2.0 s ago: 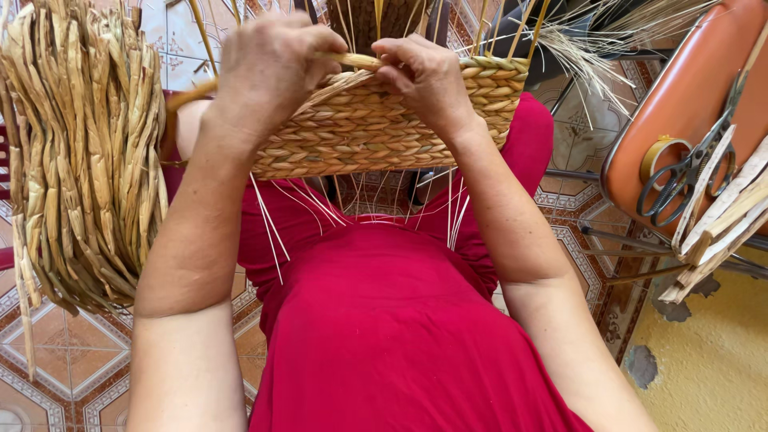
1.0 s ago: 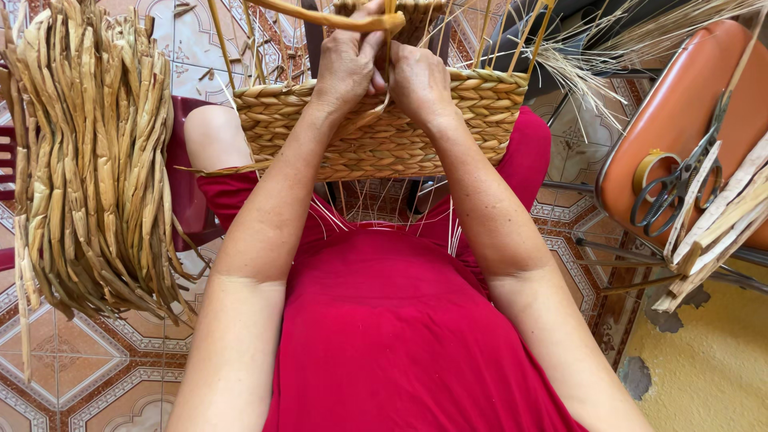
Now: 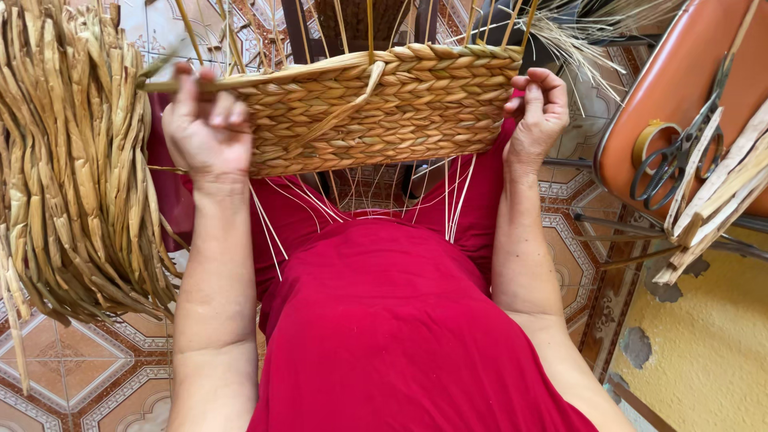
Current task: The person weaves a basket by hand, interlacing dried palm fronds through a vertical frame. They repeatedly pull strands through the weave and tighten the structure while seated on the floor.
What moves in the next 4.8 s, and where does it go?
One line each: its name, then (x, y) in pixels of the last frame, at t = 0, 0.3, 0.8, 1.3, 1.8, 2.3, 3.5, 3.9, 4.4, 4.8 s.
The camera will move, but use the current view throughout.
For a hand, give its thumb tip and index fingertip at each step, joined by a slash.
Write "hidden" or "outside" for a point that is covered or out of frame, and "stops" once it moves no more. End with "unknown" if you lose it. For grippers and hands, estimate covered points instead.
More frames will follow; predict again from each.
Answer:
left hand: (190, 77)/(197, 71) (223, 117)/(238, 138) (329, 80)/(324, 67) (358, 37)/(365, 30) (331, 49)/(335, 26) (336, 89)/(325, 48) (263, 34)/(311, 42) (280, 115)/(311, 73) (275, 77)/(262, 53) (296, 61)/(295, 54)
right hand: (531, 80)/(531, 72) (512, 83)/(510, 75) (375, 64)/(367, 29) (375, 40)/(378, 33) (358, 41)/(358, 33) (363, 25)/(368, 18) (354, 34)/(350, 32) (347, 38)/(340, 34) (347, 30)/(354, 21) (336, 48)/(332, 33)

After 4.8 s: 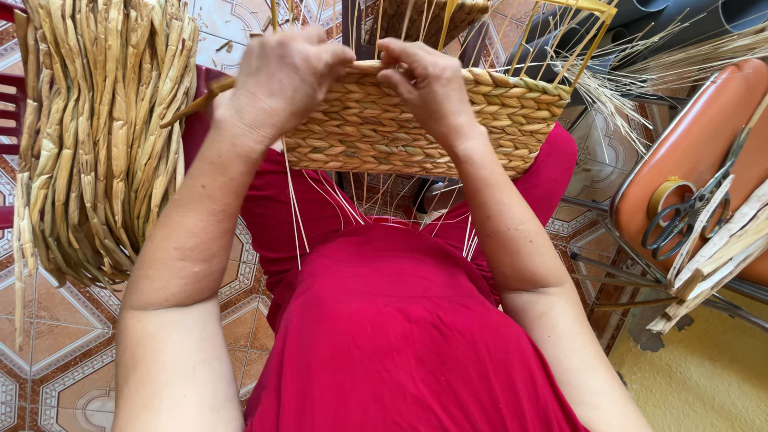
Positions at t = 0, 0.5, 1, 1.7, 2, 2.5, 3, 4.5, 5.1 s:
left hand: (347, 64)/(347, 58) (391, 11)/(386, 22) (260, 36)/(309, 38) (346, 94)/(343, 63) (331, 62)/(338, 47) (370, 19)/(367, 29) (326, 62)/(307, 8) outside/(330, 8) (296, 63)/(286, 48)
right hand: (388, 59)/(388, 45) (394, 52)/(397, 45) (378, 45)/(379, 44) (385, 44)/(392, 31) (366, 59)/(368, 44) (388, 46)/(388, 37) (366, 63)/(361, 50) (361, 42)/(360, 36) (351, 37)/(353, 33)

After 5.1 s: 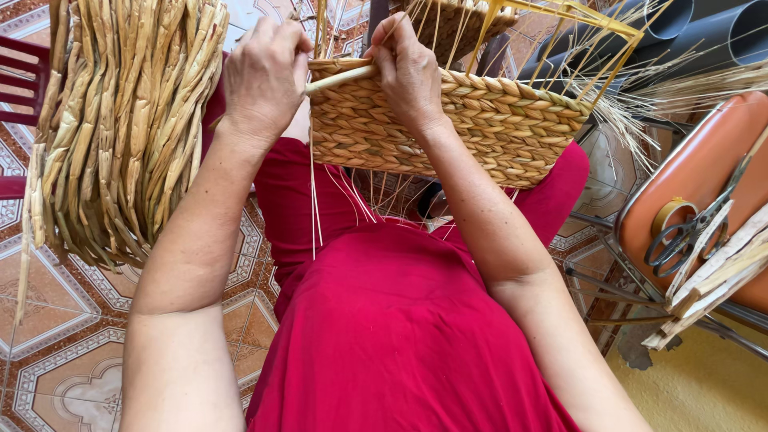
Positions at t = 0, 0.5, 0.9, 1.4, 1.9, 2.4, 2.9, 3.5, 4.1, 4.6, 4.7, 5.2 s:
left hand: (318, 59)/(310, 43) (329, 49)/(322, 38) (362, 24)/(366, 30) (339, 56)/(352, 35) (315, 65)/(296, 50) (317, 61)/(310, 60) (351, 27)/(357, 27) (316, 22)/(339, 14) (332, 58)/(334, 48) (339, 81)/(340, 69) (339, 79)/(339, 70) (198, 74)/(194, 73)
right hand: (376, 39)/(378, 35) (352, 58)/(355, 47) (375, 45)/(375, 36) (358, 39)/(357, 36) (356, 36)/(360, 33) (348, 60)/(344, 41) (358, 35)/(361, 27) (348, 35)/(345, 32) (371, 44)/(371, 32) (415, 67)/(410, 59) (416, 68)/(411, 61) (460, 105)/(455, 101)

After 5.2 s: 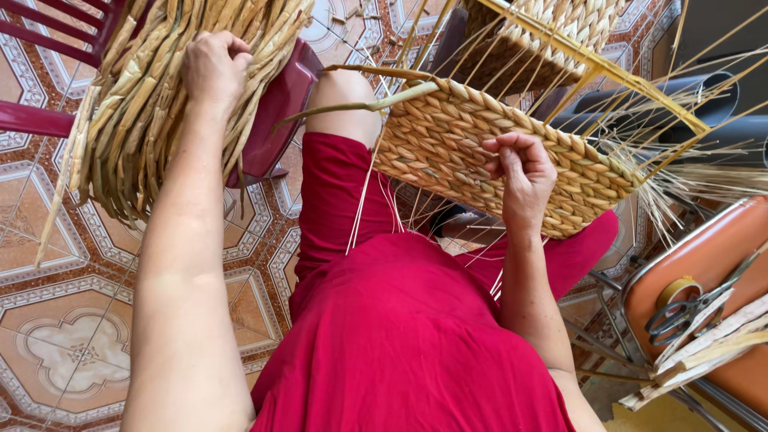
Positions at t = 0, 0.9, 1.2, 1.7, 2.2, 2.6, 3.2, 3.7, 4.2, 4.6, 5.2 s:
dried palm frond strand: hidden hidden hidden (364, 53) (263, 137) (259, 131) (262, 127) (227, 127) (197, 12) (274, 95) (271, 132)
left hand: (255, 46)/(252, 44) outside outside (326, 59)/(331, 57) (407, 84)/(411, 74) (408, 73)/(408, 64) (416, 74)/(409, 67) (392, 86)/(407, 69) (349, 43)/(346, 29) (416, 23)/(427, 12) (381, 16)/(382, 19)
right hand: (506, 144)/(502, 138) (500, 152)/(496, 145) (498, 150)/(495, 145) (461, 135)/(474, 99) (437, 79)/(434, 65) (435, 81)/(437, 78) (430, 79)/(435, 79) (446, 33)/(444, 42) (418, 47)/(428, 45) (415, 28)/(425, 23) (399, 27)/(408, 34)

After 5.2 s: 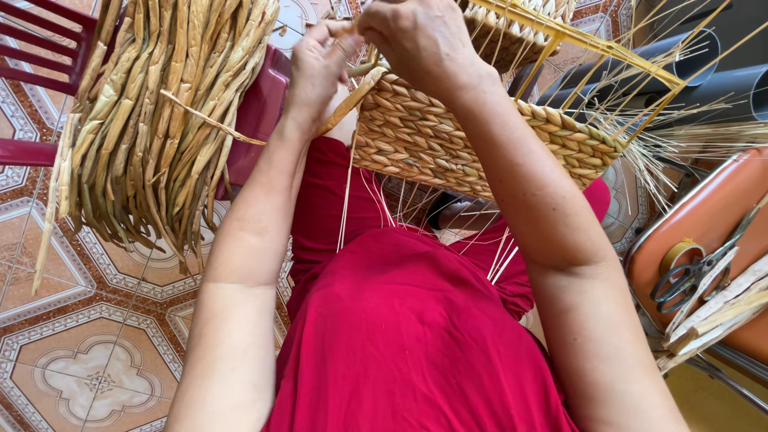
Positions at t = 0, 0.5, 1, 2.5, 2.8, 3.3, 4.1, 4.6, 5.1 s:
woven basket on wire frame: (480, 139) (482, 138) (473, 128) (456, 123) (452, 121) (468, 130) (487, 142) stops
dried palm frond strand: (254, 140) (269, 141) (266, 100) (292, 41) (291, 65) (295, 63) (302, 41) stops
left hand: (347, 13)/(350, 16) (352, 125)/(356, 124) (372, 52)/(379, 59) (417, 57)/(399, 48) (417, 66)/(408, 62) (386, 57)/(387, 56) (221, 48)/(224, 39) (214, 44)/(215, 34) (221, 46)/(222, 37)
right hand: (366, 21)/(376, 27) (348, 45)/(357, 39) (349, 44)/(354, 29) (428, 32)/(419, 28) (417, 40)/(416, 35) (366, 31)/(365, 24) (620, 218)/(612, 210) (590, 183)/(592, 173) (614, 156)/(621, 144)

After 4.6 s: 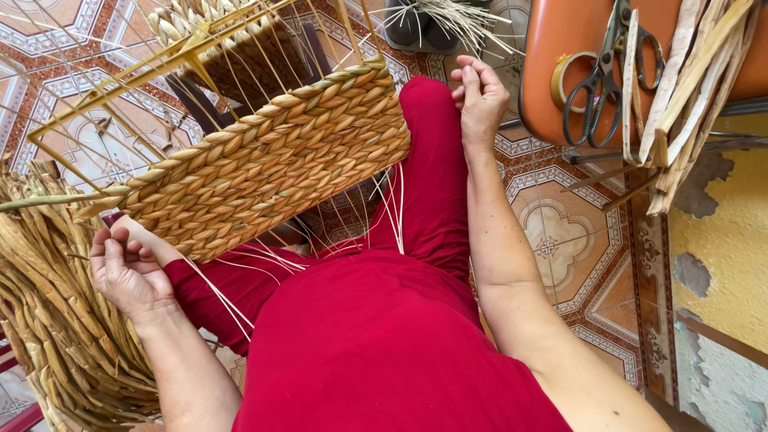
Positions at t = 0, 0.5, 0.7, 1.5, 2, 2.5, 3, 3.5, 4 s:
thin pale binding strip: hidden hidden hidden (513, 33) (390, 192) (357, 263) (339, 265) (351, 269) (305, 208)
left hand: (103, 236)/(99, 229) (106, 234)/(102, 227) (107, 232)/(103, 225) (90, 260)/(104, 252) (305, 178)/(316, 128) (306, 164)/(324, 140) (307, 202)/(323, 186) (319, 199)/(332, 176) (186, 171)/(221, 167)
right hand: (468, 58)/(462, 47) (470, 12)/outside outside (549, 2)/outside (583, 224)/(559, 221) (461, 270)/(459, 271) (327, 123)/(315, 108) (308, 140)/(306, 137) (294, 127)/(277, 118)

